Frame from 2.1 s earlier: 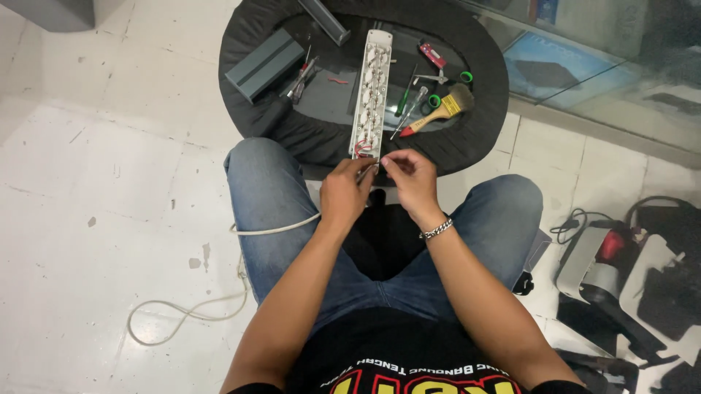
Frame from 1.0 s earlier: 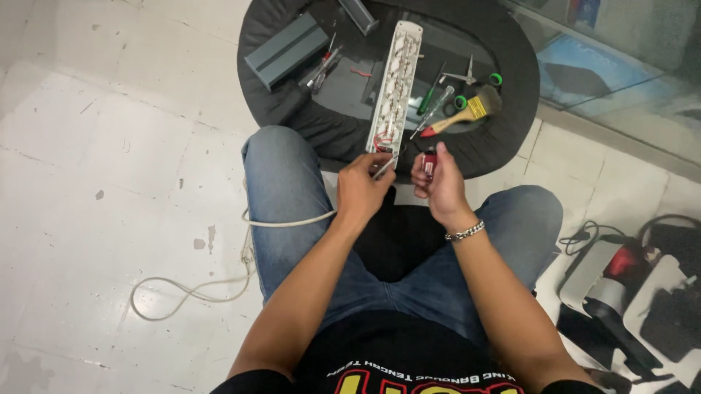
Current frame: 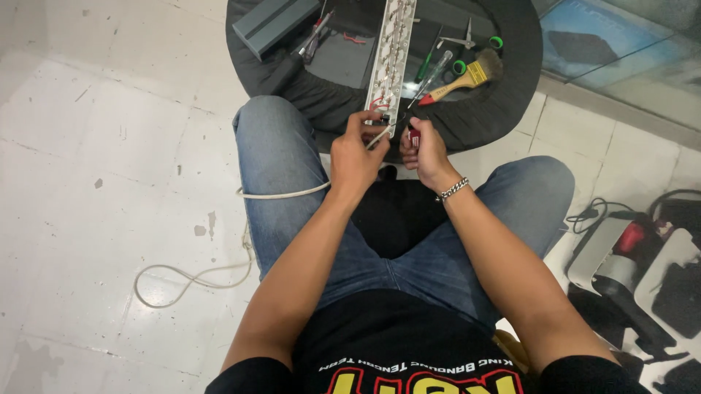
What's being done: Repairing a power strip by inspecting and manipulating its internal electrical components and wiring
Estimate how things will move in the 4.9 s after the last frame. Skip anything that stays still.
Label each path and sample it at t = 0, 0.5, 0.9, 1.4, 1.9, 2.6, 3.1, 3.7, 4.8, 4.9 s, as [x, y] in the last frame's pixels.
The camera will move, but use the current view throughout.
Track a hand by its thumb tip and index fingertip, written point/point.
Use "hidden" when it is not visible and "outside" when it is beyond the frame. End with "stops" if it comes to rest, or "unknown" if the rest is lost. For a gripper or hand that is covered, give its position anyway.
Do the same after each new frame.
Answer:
red lighter: [414, 138] [408, 138] [407, 138] [407, 138] [406, 138] [406, 139] [406, 138] [406, 139] [424, 127] [419, 128]
right hand: [412, 117]/[405, 146] [410, 119]/[401, 146] [408, 120]/[399, 146] [409, 120]/[399, 146] [407, 120]/[398, 147] [406, 122]/[398, 148] [407, 120]/[398, 147] [407, 122]/[399, 148] [401, 127]/[401, 119] [395, 128]/[395, 119]

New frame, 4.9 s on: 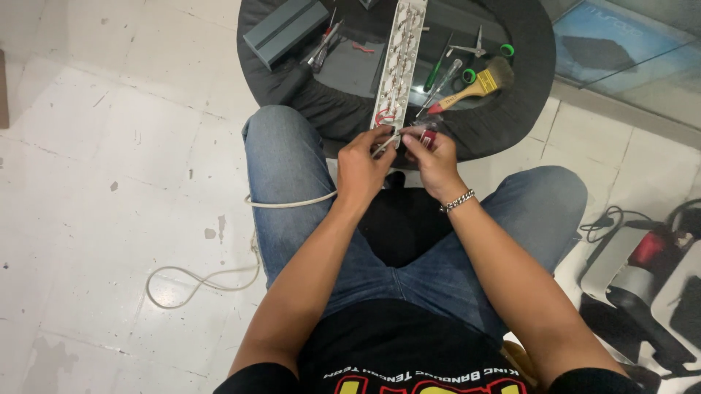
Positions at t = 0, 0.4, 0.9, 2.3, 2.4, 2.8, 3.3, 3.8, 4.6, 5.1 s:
red lighter: [427, 138] [434, 127] [480, 117] [477, 92] stops
left hand: [392, 144]/[391, 128] [392, 147]/[389, 131] [387, 146]/[380, 126] [393, 146]/[391, 138] [394, 147]/[390, 140] [389, 143]/[386, 137] [389, 143]/[386, 137] [390, 142]/[388, 136] [397, 147]/[395, 135] [396, 145]/[394, 142]
right hand: [402, 137]/[403, 128] [416, 121]/[418, 126] [464, 109]/[463, 123] [405, 142]/[406, 138] [408, 140]/[411, 138] [508, 101]/[517, 99] [423, 137]/[423, 125] [408, 136]/[411, 124] [406, 133]/[410, 139] [405, 142]/[409, 127]

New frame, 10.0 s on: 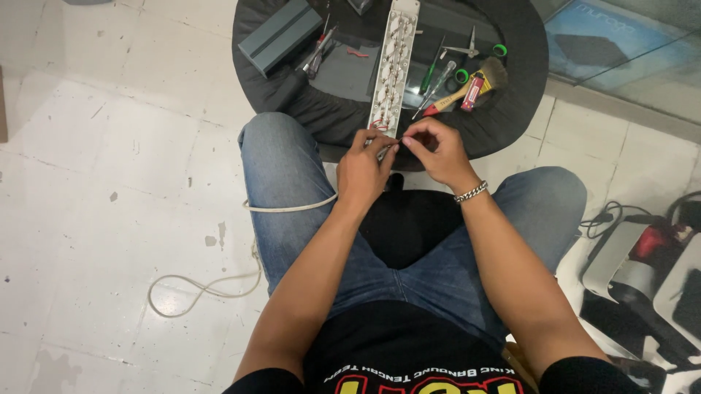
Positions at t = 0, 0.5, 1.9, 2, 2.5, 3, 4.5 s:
open white power strip: [393, 73] [393, 73] [393, 73] [394, 80] [393, 75] [383, 51] [332, 161]
white power cord: [250, 209] [250, 209] [251, 206] [252, 208] [251, 207] [245, 216] [169, 290]
left hand: [396, 149]/[394, 145] [397, 150]/[395, 145] [361, 134]/[359, 138] [372, 131]/[377, 140] [371, 130]/[373, 130] [359, 142]/[361, 108] [242, 253]/[315, 144]
right hand: [405, 138]/[406, 134] [406, 137]/[407, 139] [405, 136]/[403, 133] [409, 135]/[408, 132] [389, 150]/[400, 145] [394, 184]/[408, 170] [394, 265]/[404, 271]

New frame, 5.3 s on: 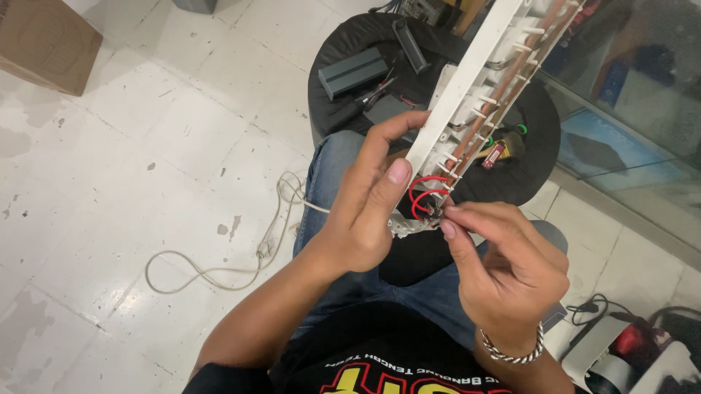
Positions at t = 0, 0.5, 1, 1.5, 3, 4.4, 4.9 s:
open white power strip: [487, 96] [500, 92] [506, 95] [524, 107] [486, 126] [476, 123] [470, 133]
left hand: [405, 164]/[426, 120] [419, 192]/[430, 135] [416, 190]/[435, 140] [435, 185]/[441, 141] [420, 266]/[434, 136] [419, 265]/[426, 135] [414, 276]/[425, 140]
right hand: [445, 217]/[454, 216] [443, 211]/[444, 206] [441, 219]/[449, 205] [450, 214]/[452, 215] [439, 232]/[445, 229] [431, 237]/[415, 216] [432, 234]/[424, 230]

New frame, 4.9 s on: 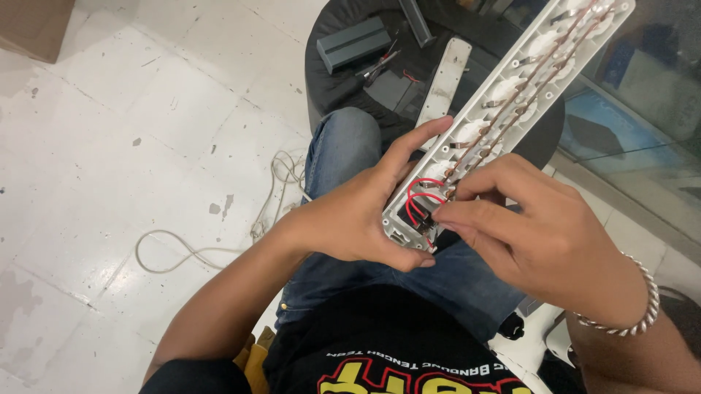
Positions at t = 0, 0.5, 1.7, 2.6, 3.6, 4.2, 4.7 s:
open white power strip: [506, 109] [413, 143] [367, 170] [369, 170] [371, 168] stops
white power cord: [291, 181] [277, 174] [263, 172] [267, 173] stops
left hand: [429, 263]/[446, 118] [368, 232]/[386, 139] [320, 210]/[316, 204] [323, 210]/[320, 208] [323, 210]/[301, 207] [322, 211]/[296, 210] [325, 214]/[301, 214]
right hand: [450, 219]/[441, 215] [377, 192]/[382, 191] [327, 196]/[333, 196] [334, 193]/[337, 194] [331, 204]/[336, 193] [329, 200]/[334, 202] [328, 201]/[332, 203]

